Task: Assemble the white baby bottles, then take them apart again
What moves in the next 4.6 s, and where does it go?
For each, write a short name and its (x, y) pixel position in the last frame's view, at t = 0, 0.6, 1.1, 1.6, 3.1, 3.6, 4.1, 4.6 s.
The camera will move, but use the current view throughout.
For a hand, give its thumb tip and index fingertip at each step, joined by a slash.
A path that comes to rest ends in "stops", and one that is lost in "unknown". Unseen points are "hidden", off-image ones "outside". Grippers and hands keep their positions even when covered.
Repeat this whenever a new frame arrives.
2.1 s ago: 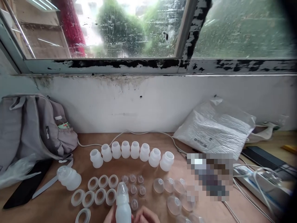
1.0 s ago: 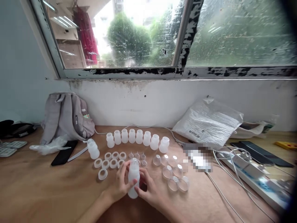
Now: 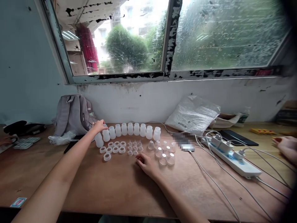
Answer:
white screw ring: (122, 150) (122, 150) (122, 150) hidden (138, 151) (138, 147) (138, 149) (138, 150)
clear silicone nipple: (135, 153) (135, 153) (135, 153) (135, 153) (141, 151) (138, 147) (138, 149) (138, 150)
left hand: (109, 128)/(104, 125) (109, 130)/(105, 127) (110, 129)/(108, 125) (125, 156)/(124, 153) (138, 148)/(140, 146) (138, 147)/(138, 144) (138, 146)/(138, 145) (138, 148)/(138, 149)
right hand: (138, 160)/(136, 159) (138, 159)/(136, 159) (139, 160)/(136, 159) (140, 156)/(138, 152) (140, 152)/(142, 148) (140, 147)/(143, 144) (140, 148)/(139, 146) (139, 149)/(139, 150)

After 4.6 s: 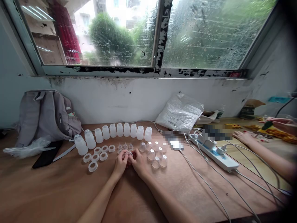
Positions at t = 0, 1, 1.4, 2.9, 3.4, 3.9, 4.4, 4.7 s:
white baby bottle body: (99, 136) (99, 136) (99, 136) (99, 136) (99, 135) (105, 140) (113, 156) (116, 155)
left hand: (129, 154)/(129, 154) (133, 160)/(134, 151) (125, 156)/(127, 151) (105, 138)/(100, 131) (101, 133)/(98, 130) (106, 139)/(106, 138) (117, 157)/(111, 148) (119, 159)/(115, 149)
right hand: (130, 154)/(131, 155) (135, 155)/(136, 155) (132, 154)/(131, 152) (135, 149)/(135, 157) (134, 150)/(135, 158) (134, 150)/(134, 157) stops

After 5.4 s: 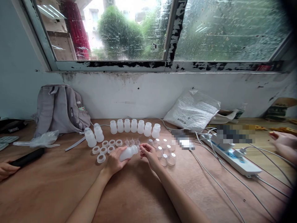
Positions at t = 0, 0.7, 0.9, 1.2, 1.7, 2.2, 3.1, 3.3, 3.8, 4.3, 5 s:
white baby bottle body: (127, 154) (128, 158) (127, 156) (128, 156) (129, 156) (129, 159) (130, 160) (129, 159) (131, 163) (132, 164) (132, 159)
left hand: (128, 159)/(128, 148) (131, 162)/(131, 151) (130, 160)/(129, 150) (131, 161)/(130, 151) (132, 160)/(131, 152) (132, 158)/(132, 153) (133, 156)/(133, 154) (134, 157)/(133, 152) (131, 152)/(138, 158) (136, 160)/(138, 160) (137, 162)/(133, 150)
right hand: (141, 147)/(141, 147) (141, 146)/(145, 153) (141, 147)/(139, 146) (140, 148)/(140, 150) (141, 148)/(138, 145) (137, 150)/(138, 150) (138, 149)/(135, 147) stops

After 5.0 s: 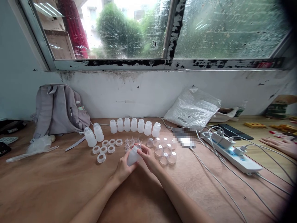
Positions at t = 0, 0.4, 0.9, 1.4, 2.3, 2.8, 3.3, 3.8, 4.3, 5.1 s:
white baby bottle body: (132, 158) (128, 152) (130, 153) (131, 154) (133, 156) (133, 155) (134, 156) stops
white screw ring: (135, 151) (132, 145) (134, 146) (135, 147) (139, 150) (139, 150) (139, 151) (139, 151) (139, 151) (133, 152)
clear silicone nipple: (136, 147) (134, 141) (136, 142) (138, 143) (142, 147) (142, 147) (141, 148) (141, 149) (142, 149) (133, 148)
clear dome bottle cap: (150, 142) (150, 142) (146, 144) (146, 147) (143, 147) (141, 148) (140, 149) (141, 149) (141, 149) (133, 150)
left hand: (137, 161)/(134, 149) (133, 157)/(128, 146) (134, 158)/(130, 147) (135, 159)/(131, 148) (135, 162)/(135, 150) (135, 161)/(134, 150) (135, 162)/(134, 149) (135, 162)/(134, 150) (136, 161)/(135, 150) (132, 167)/(130, 160)
right hand: (138, 150)/(136, 144) (142, 147)/(144, 138) (145, 149)/(145, 138) (145, 149)/(145, 140) (143, 144)/(141, 143) (145, 144)/(140, 142) (143, 144)/(140, 144) (143, 146)/(141, 147) (143, 147)/(140, 146) (129, 162)/(129, 152)

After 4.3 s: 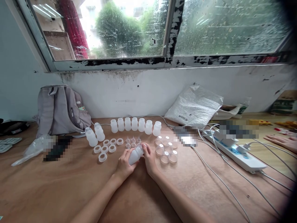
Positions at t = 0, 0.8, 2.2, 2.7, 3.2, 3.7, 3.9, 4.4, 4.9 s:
white baby bottle body: (135, 156) (133, 157) (107, 128) stops
white screw ring: (140, 151) (133, 152) (106, 122) stops
white screw ring: (112, 148) (112, 148) (112, 148) (112, 148) (117, 147) (122, 146) (127, 145) (133, 148) (134, 148)
clear silicone nipple: (142, 148) (133, 148) hidden hidden (105, 121) stops
clear silicone nipple: hidden hidden (130, 152) (130, 152) (130, 152) (133, 148) (139, 145) (135, 148) (135, 148)
clear dome bottle cap: (142, 149) (133, 149) (107, 120) stops
left hand: (137, 160)/(136, 149) (132, 166)/(131, 160) (110, 120)/(107, 119) (107, 122)/(105, 120) (116, 143)/(114, 141) (126, 144)/(125, 145) (131, 142)/(131, 144) (130, 144)/(132, 146) (131, 145)/(133, 145)
right hand: (144, 146)/(141, 145) (129, 162)/(130, 152) (144, 145)/(141, 144) (143, 146)/(140, 145) (133, 157)/(132, 148) (133, 150)/(134, 148) (139, 146)/(140, 144) (137, 151)/(135, 145) (136, 153)/(132, 145)

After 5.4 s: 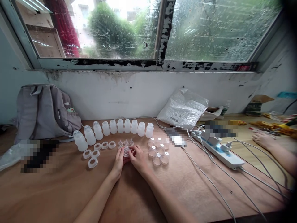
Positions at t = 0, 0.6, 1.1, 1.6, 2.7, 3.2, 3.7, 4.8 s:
left hand: (125, 148)/(128, 147) (127, 150)/(131, 149) (131, 153)/(132, 149) (129, 151)/(130, 146) (125, 154)/(126, 150) (125, 154)/(127, 150) (127, 153)/(125, 149) (129, 157)/(129, 152)
right hand: (130, 151)/(128, 149) (131, 152)/(133, 152) (132, 152)/(134, 152) (132, 151)/(134, 151) (130, 154)/(128, 152) (130, 152)/(130, 152) (129, 152)/(127, 150) (131, 147)/(131, 151)

